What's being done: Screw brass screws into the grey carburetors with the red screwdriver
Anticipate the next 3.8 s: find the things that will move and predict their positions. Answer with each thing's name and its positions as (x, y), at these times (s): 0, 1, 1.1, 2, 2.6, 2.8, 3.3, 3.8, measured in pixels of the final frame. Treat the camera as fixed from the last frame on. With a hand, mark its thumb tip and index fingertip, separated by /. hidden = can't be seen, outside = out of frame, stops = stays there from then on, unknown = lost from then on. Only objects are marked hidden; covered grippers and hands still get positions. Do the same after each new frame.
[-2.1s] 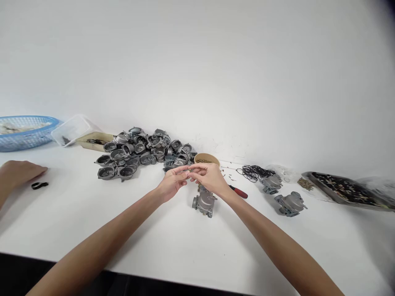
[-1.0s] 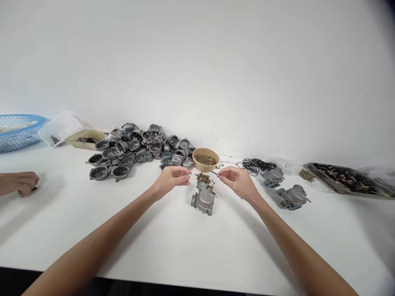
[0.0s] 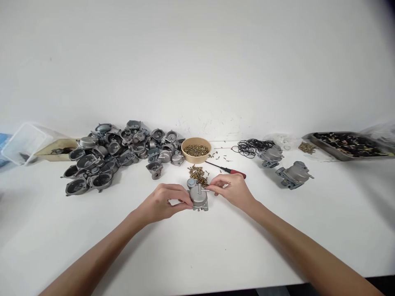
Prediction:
brass screw: (204, 188) (204, 186) (203, 187) (207, 196) (202, 205) hidden hidden hidden
left hand: (192, 207)/(194, 208) (191, 206)/(194, 209) (191, 205)/(193, 209) (186, 199)/(186, 200) (197, 211)/(197, 192) (196, 212)/(197, 192) (197, 215)/(196, 191) (198, 211)/(196, 192)
right hand: (206, 187)/(211, 190) (208, 187)/(204, 187) (209, 187)/(204, 188) (209, 198)/(209, 198) (209, 202)/(204, 207) (207, 206)/(204, 210) (205, 208)/(205, 212) (231, 170)/(229, 167)

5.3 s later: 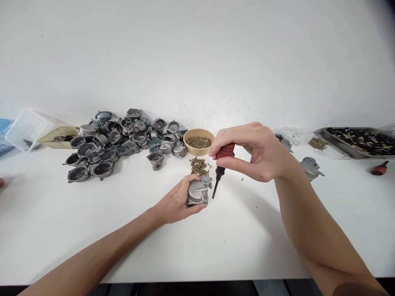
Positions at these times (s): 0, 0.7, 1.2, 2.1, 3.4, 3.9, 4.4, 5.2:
red-handled screwdriver: (222, 164) (216, 165) (213, 165) (209, 175) (211, 171) (215, 174) stops
right hand: (217, 156)/(212, 160) (213, 159)/(209, 161) (213, 158)/(205, 159) (216, 173)/(188, 164) (215, 178)/(191, 155) (221, 174)/(194, 159) (217, 179)/(196, 154) (217, 179)/(196, 157)

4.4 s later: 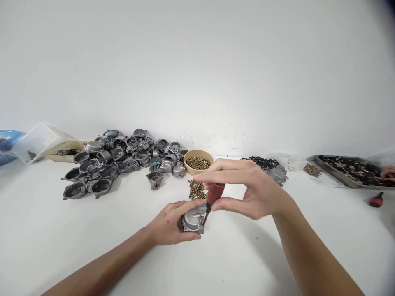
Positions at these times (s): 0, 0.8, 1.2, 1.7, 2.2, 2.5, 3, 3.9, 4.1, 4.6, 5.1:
grey carburetor: (194, 220) (194, 219) (194, 219) (194, 219) (194, 219) (194, 219) (191, 218) (192, 222) (194, 226) (187, 215) (186, 218)
red-handled screwdriver: (212, 198) (212, 200) (213, 200) (207, 201) (208, 205) (210, 202) (208, 201) (207, 201) (203, 202) (205, 196) (203, 202)
left hand: (200, 239)/(204, 202) (200, 239)/(204, 202) (199, 238)/(204, 202) (200, 234)/(203, 204) (199, 238)/(204, 201) (198, 235)/(205, 200) (198, 235)/(203, 201) (200, 245)/(203, 203) (200, 241)/(204, 209) (194, 234)/(196, 200) (189, 239)/(194, 201)
right hand: (214, 206)/(196, 182) (213, 207)/(195, 185) (212, 216)/(199, 192) (212, 201)/(188, 186) (215, 205)/(191, 198) (209, 208)/(201, 200) (203, 211)/(197, 200) (208, 203)/(187, 189) (201, 205)/(187, 194) (204, 206)/(202, 195) (206, 209)/(190, 191)

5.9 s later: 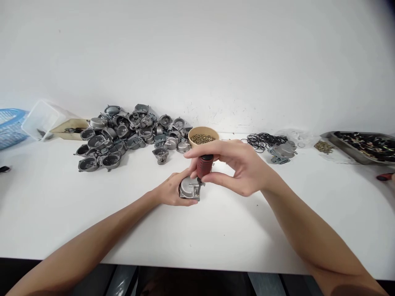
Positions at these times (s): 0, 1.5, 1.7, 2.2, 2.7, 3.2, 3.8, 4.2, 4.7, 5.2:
red-handled screwdriver: (204, 169) (207, 171) (209, 171) (205, 168) (207, 174) (207, 174) (208, 172) (206, 166) (210, 163) (234, 179)
right hand: (203, 176)/(185, 160) (209, 174)/(186, 161) (203, 185)/(191, 163) (207, 174)/(186, 156) (209, 177)/(190, 169) (205, 190)/(192, 171) (208, 179)/(191, 167) (201, 185)/(196, 158) (210, 167)/(199, 158) (241, 182)/(242, 175)

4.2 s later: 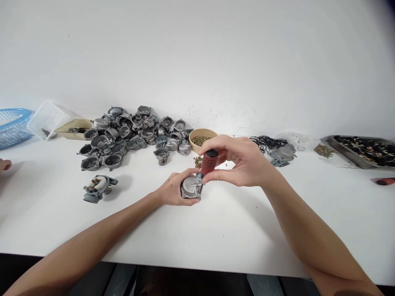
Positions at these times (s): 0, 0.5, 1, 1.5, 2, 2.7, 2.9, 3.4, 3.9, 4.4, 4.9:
red-handled screwdriver: (208, 164) (211, 162) (235, 180) (247, 169) (238, 176) (236, 176) (236, 175) (236, 175) stops
left hand: (199, 201)/(202, 173) (198, 199)/(201, 169) (201, 203)/(207, 179) (201, 201)/(199, 180) (199, 198)/(201, 179) stops
right hand: (203, 183)/(198, 157) (212, 166)/(201, 157) (241, 182)/(242, 175) (255, 165)/(257, 164) (246, 171)/(248, 172) (244, 171)/(244, 172) (243, 173)/(243, 171) (242, 178)/(243, 180) (240, 172)/(236, 173) (241, 171)/(240, 169) (242, 168)/(241, 175)

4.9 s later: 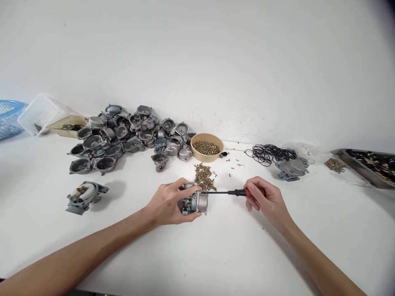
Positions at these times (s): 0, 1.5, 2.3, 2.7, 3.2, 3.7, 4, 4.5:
grey carburetor: (194, 201) (192, 196) (192, 197) (190, 189) (187, 185) (185, 184) (196, 202) (236, 201)
red-handled screwdriver: (239, 192) (237, 188) (237, 192) (238, 192) (237, 190) (237, 180) (233, 184) (219, 175)
left hand: (199, 212)/(201, 189) (197, 206)/(197, 184) (194, 203)/(197, 187) (191, 194)/(196, 184) (190, 190)/(194, 178) (193, 192)/(190, 174) (198, 206)/(204, 194) (218, 225)/(228, 215)
right hand: (249, 184)/(247, 191) (251, 184)/(243, 185) (244, 184)/(251, 199) (242, 184)/(254, 201) (243, 181)/(251, 199) (237, 184)/(236, 176) (234, 188)/(230, 179) (231, 218)/(245, 173)

